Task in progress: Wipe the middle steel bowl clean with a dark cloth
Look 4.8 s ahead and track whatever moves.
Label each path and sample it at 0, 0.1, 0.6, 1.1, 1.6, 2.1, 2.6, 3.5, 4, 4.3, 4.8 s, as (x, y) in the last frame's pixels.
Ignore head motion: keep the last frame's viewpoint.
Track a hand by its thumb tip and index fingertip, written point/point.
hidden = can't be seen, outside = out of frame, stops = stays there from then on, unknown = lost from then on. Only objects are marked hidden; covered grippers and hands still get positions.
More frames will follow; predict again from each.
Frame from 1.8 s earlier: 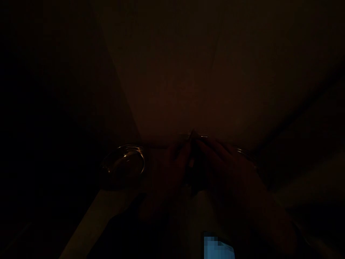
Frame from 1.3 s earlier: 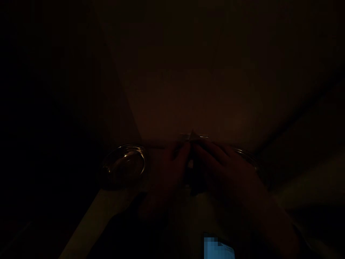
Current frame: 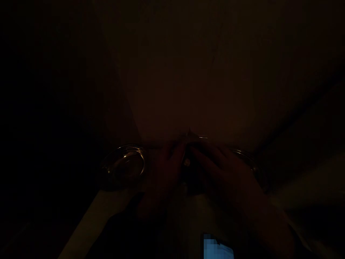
right hand: (199, 165)/(189, 148) (198, 170)/(185, 155) (200, 170)/(186, 154) (203, 163)/(193, 147) (207, 162)/(196, 145) (207, 164)/(197, 147) (206, 165)/(194, 150) (207, 165)/(193, 151) (203, 165)/(191, 151) (205, 164)/(194, 150) (202, 165)/(191, 151)

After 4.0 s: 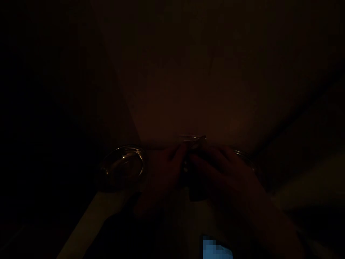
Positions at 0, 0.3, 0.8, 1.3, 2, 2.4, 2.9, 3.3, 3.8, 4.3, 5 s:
left hand: (187, 144)/(190, 149) (187, 145)/(190, 149) (187, 142)/(190, 147) (182, 139)/(185, 144) (190, 144)/(191, 145) (189, 143)/(190, 146) (185, 142)/(189, 142) (187, 141)/(189, 144) (187, 143)/(188, 147) (190, 144)/(189, 148) (186, 144)/(187, 147)
right hand: (202, 166)/(190, 152) (204, 165)/(192, 151) (201, 167)/(189, 153) (200, 166)/(189, 152) (202, 162)/(194, 146) (203, 159)/(196, 142) (198, 164)/(191, 150) (200, 159)/(194, 146) (202, 158)/(197, 144) (205, 156)/(199, 142) (196, 172)/(186, 159)

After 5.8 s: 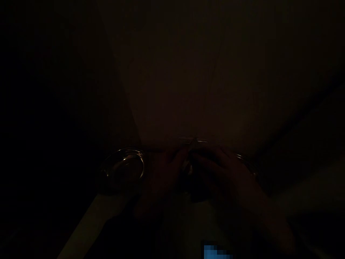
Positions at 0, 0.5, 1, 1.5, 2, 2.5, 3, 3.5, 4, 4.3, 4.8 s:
right hand: (201, 168)/(191, 155) (201, 171)/(190, 158) (201, 170)/(191, 155) (203, 166)/(193, 148) (207, 159)/(198, 144) (208, 158)/(199, 144) (207, 161)/(199, 145) (206, 162)/(197, 148) (199, 166)/(190, 149) (204, 158)/(196, 142) (201, 164)/(192, 146)

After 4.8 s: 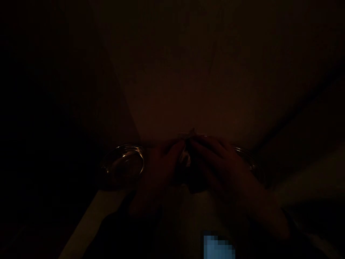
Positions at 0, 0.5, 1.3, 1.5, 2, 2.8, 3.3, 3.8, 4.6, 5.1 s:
left hand: (186, 138)/(190, 140) (187, 137)/(191, 137) (186, 136)/(192, 138) (183, 139)/(188, 137) (185, 137)/(191, 135) (181, 132)/(189, 139) (184, 134)/(191, 138) (180, 136)/(186, 139) (187, 136)/(190, 135) (187, 136)/(191, 135)
right hand: (199, 158)/(189, 141) (198, 159)/(188, 139) (201, 142)/(195, 124) (194, 159)/(184, 138) (198, 154)/(186, 135) (193, 158)/(182, 139) (196, 156)/(184, 139) (189, 169)/(176, 154) (200, 148)/(193, 130) (198, 148)/(191, 132)

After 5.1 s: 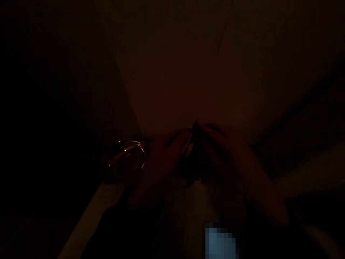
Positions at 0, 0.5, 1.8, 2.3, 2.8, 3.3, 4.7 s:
right hand: (201, 142)/(194, 126) (204, 143)/(196, 126) (204, 146)/(194, 132) (198, 157)/(185, 140) (204, 141)/(197, 127) (202, 143)/(195, 126) (194, 157)/(183, 138)

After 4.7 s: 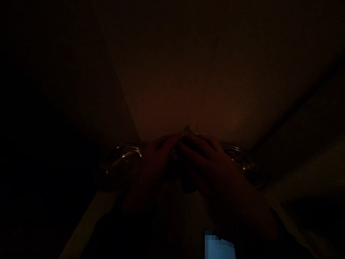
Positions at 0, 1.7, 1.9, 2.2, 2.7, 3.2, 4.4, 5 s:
dark cloth: (185, 159) (178, 158) (177, 156) (175, 155) (179, 155) (177, 156) (181, 159) (184, 159)
left hand: (179, 135)/(183, 137) (172, 134)/(180, 133) unknown
right hand: (188, 162)/(178, 143) (181, 162)/(174, 141) (183, 159)/(175, 139) (180, 164)/(172, 142) (184, 160)/(174, 141) (182, 164)/(177, 137) (185, 156)/(180, 134) (187, 154)/(186, 131)

